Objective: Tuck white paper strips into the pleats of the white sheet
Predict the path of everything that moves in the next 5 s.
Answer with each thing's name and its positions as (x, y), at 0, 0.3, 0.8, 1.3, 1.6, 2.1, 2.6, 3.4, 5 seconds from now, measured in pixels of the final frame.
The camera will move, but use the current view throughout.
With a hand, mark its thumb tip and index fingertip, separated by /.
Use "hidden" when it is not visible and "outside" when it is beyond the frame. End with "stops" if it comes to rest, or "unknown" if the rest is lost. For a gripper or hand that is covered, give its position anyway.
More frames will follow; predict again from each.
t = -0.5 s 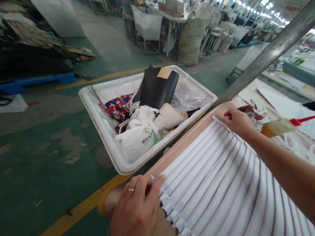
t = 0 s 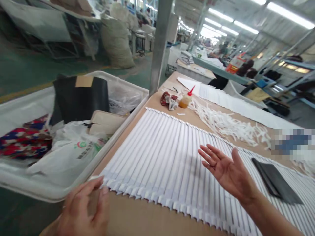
folded black leather piece: (276, 181) (276, 181) (276, 181) (278, 179) (277, 179) (293, 181) (272, 219) (251, 222) (202, 157)
right hand: (230, 149)/(206, 148) (278, 202)/(236, 179) outside (265, 181)/(268, 181) (265, 180)/(266, 179) (312, 192)/(301, 188) outside/(290, 232) (262, 220)/(248, 207) (209, 158)/(201, 153)

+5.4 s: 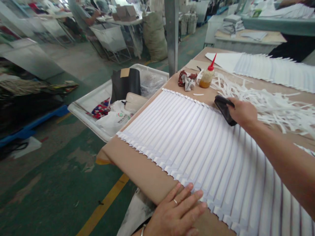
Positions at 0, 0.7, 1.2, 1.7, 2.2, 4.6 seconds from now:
folded black leather piece: (207, 125) (201, 100) (183, 109) (155, 134) (137, 129) (259, 90)
left hand: (194, 225)/(204, 204) (177, 197)/(181, 178) (167, 185)/(168, 166) (150, 170)/(153, 154) (138, 157)/(131, 142) (142, 154)/(144, 139)

